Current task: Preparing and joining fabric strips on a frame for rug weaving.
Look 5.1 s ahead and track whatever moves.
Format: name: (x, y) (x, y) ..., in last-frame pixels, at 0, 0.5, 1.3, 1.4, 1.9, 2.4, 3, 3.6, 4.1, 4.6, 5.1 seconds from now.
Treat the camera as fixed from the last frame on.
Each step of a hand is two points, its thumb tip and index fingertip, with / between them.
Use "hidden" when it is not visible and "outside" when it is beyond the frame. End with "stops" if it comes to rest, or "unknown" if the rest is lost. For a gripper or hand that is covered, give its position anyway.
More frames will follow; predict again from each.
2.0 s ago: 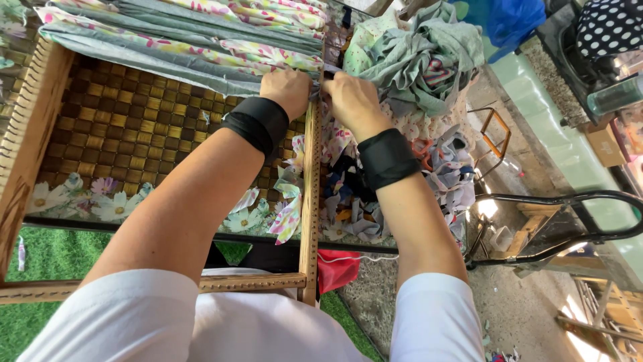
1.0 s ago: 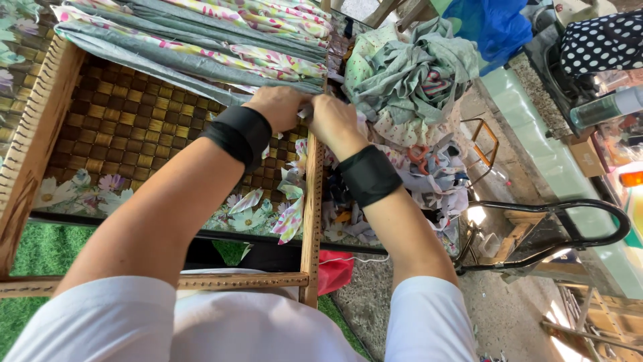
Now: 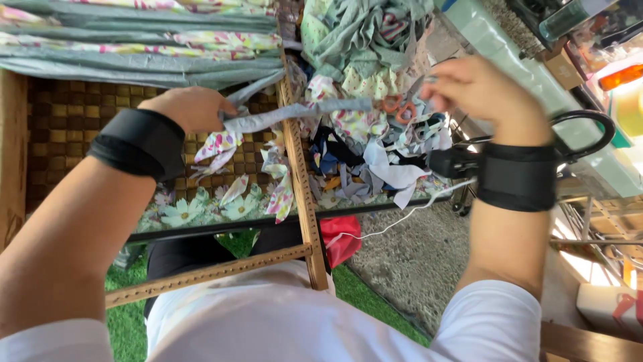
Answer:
grey fabric strip: (263, 120) (271, 119) (232, 120) (208, 129) (184, 119) (199, 130) (149, 104) (172, 115) (197, 77) (173, 106) (113, 105)
long grey fabric strip: hidden hidden hidden hidden (292, 30) (341, 1) (228, 9) (331, 56) (349, 35) (293, 63) outside
left hand: (219, 131)/(236, 111) (289, 65)/(296, 56) (205, 46)/(205, 42) (178, 38)/(174, 34) (137, 15)/(158, 28) (185, 76)/(154, 59) (86, 13)/(43, 11) (134, 24)/(92, 14) (209, 96)/(206, 74) (152, 100)/(145, 71) (89, 76)/(65, 64)
right hand: (435, 87)/(427, 96) (365, 115)/(370, 107) (357, 40)/(369, 16) (355, 46)/(367, 5) (294, 20)/(290, 12) (215, 75)/(229, 42) (303, 105)/(294, 89) outside outside outside (296, 21)/(305, 0)

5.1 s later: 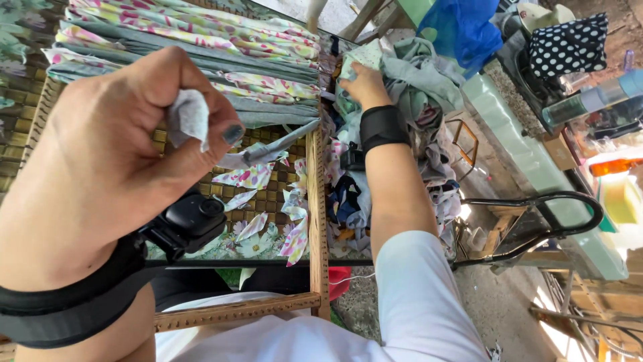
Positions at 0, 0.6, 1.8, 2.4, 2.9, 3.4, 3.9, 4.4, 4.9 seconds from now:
grey fabric strip: (229, 159) (232, 179) (271, 124) (261, 120) (269, 142) (272, 185) (264, 162) (261, 143) (260, 120)
long grey fabric strip: (387, 68) (423, 136) (331, 165) (326, 216) (326, 172) (298, 243) (359, 150) (344, 133) (322, 157)
left hand: (218, 133)/(204, 121) (232, 130)/(215, 125) (280, 137)/(266, 117) (272, 126)/(269, 115) (285, 150)/(291, 105) (269, 133)/(268, 124) (262, 118)/(266, 131) (262, 109)/(268, 125) (277, 117)/(295, 103)
right hand: (340, 79)/(351, 64) (484, 22)/(491, 9) (298, 116)/(300, 106) (319, 116)/(317, 101) (300, 124)/(304, 122) (319, 134)/(314, 128) (394, 98)/(393, 98) (377, 106)/(384, 106) (336, 120)/(334, 107)

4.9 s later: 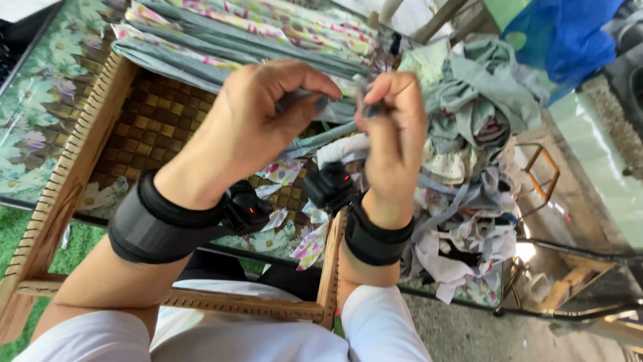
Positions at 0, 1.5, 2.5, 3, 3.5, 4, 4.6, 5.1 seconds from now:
grey fabric strip: (296, 103) (314, 156) (288, 141) (305, 151) (296, 171) (317, 151) (305, 138) (302, 154)
long grey fabric strip: (347, 146) (330, 166) (324, 136) (333, 173) (343, 153) (325, 170) (348, 144) (356, 137)
left hand: (314, 102)/(334, 90) (311, 136)/(312, 127) (310, 106)/(311, 98) (324, 173)/(333, 165) (324, 144)/(322, 137) (313, 155)/(314, 142) (311, 141)/(316, 123) (305, 116)/(312, 104)
right hand: (377, 115)/(377, 101) (333, 108)/(329, 116) (317, 174)/(316, 162) (345, 145)/(354, 136) (333, 164)/(355, 121) (335, 131)/(342, 131) (330, 137)/(338, 128) (336, 125)/(342, 116)

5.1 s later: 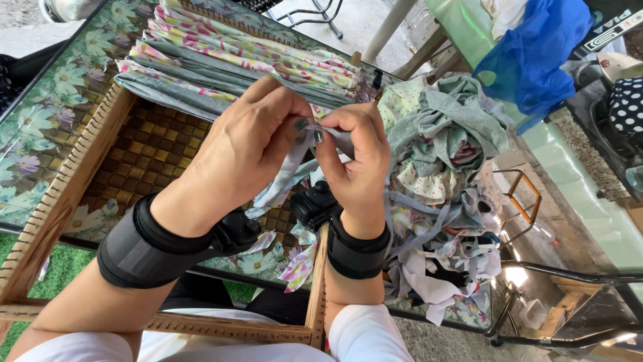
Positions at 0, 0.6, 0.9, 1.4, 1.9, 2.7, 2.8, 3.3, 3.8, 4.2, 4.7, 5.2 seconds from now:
grey fabric strip: (293, 156) (298, 153) (293, 157) (286, 177) (269, 174) (270, 182) (270, 183) (277, 171) (269, 177) (273, 176) (279, 165) (290, 182)
long grey fabric strip: (342, 143) (381, 189) (384, 189) (383, 181) (378, 179) (387, 168) (388, 168) (381, 173) (385, 177) (385, 178) (380, 176) (391, 184)
left hand: (296, 123)/(301, 112) (305, 126)/(299, 128) (303, 121)/(296, 122) (304, 118)/(298, 122) (269, 88)/(258, 88) (293, 134)/(288, 132) (295, 132)/(291, 132) (291, 116)/(286, 116) (292, 130)/(278, 123) (289, 131)/(290, 114) (291, 107)/(280, 111) (306, 155)/(278, 154)
right hand: (324, 133)/(328, 124) (326, 131)/(323, 124) (316, 132)/(321, 124) (322, 132)/(325, 124) (299, 144)/(303, 135) (309, 139)/(316, 128) (311, 138)/(317, 128) (297, 150)/(308, 146) (298, 150)/(309, 147) (301, 138)/(307, 135) (288, 161)/(307, 159) (321, 149)/(324, 160)

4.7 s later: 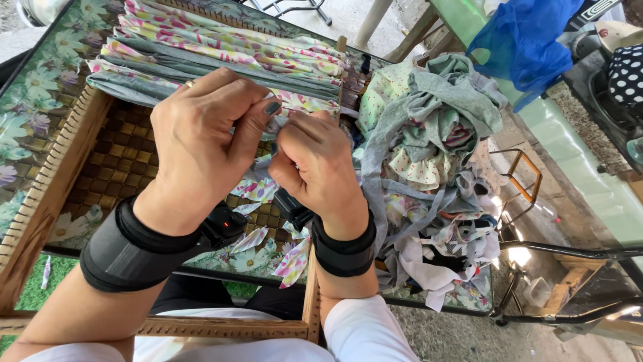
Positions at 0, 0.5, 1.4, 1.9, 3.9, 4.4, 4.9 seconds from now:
grey fabric strip: (263, 161) (277, 178) (277, 176) (271, 175) hidden hidden (285, 155)
long grey fabric strip: (372, 166) (383, 174) (387, 163) (371, 161) hidden hidden (424, 183)
left hand: (271, 98)/(260, 104) (293, 148)/(264, 149) (291, 119)/(281, 137) (277, 119)/(265, 123) unknown
right hand: (274, 155)/(294, 152) (307, 141)/(312, 153) (286, 149)/(303, 132) (287, 154)/(300, 153) (534, 147)/(539, 152) (474, 202)/(483, 198) (493, 190)/(498, 191)

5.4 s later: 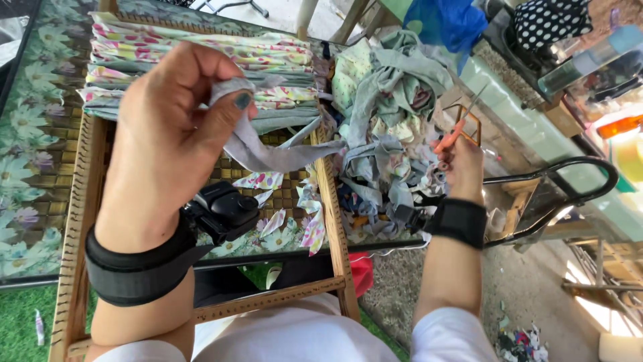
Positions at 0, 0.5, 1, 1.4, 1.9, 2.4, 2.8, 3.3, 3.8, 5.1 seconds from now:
grey fabric strip: (241, 151) (254, 150) (253, 154) (256, 153) (275, 169) (278, 168) (264, 163) (252, 162) (251, 161) (260, 157)
long grey fabric strip: (342, 146) (333, 154) (326, 152) (329, 152) (349, 105) (306, 158) (300, 161) (334, 147) stops
orange-handled scissors: (457, 129) (319, 175) (306, 168) (309, 162) (341, 145) (357, 134) (353, 128) (313, 170) (313, 173) (361, 148)
left hand: (237, 98)/(235, 82) (244, 112)/(241, 85) (256, 124)/(255, 100) (257, 121)/(250, 98) (278, 143)/(276, 139) (290, 182)/(277, 169) (265, 143)/(262, 126) (250, 127)/(260, 107) (252, 131)/(264, 117) (240, 123)/(257, 111)
right hand: (456, 131)/(447, 138) (339, 236)/(307, 193) (308, 225)/(292, 180) (310, 200)/(307, 191) (301, 195)/(311, 177) (311, 164)/(324, 146) (318, 166)/(333, 137) (308, 221)/(308, 178) (308, 233)/(306, 173) (362, 173)/(356, 170)

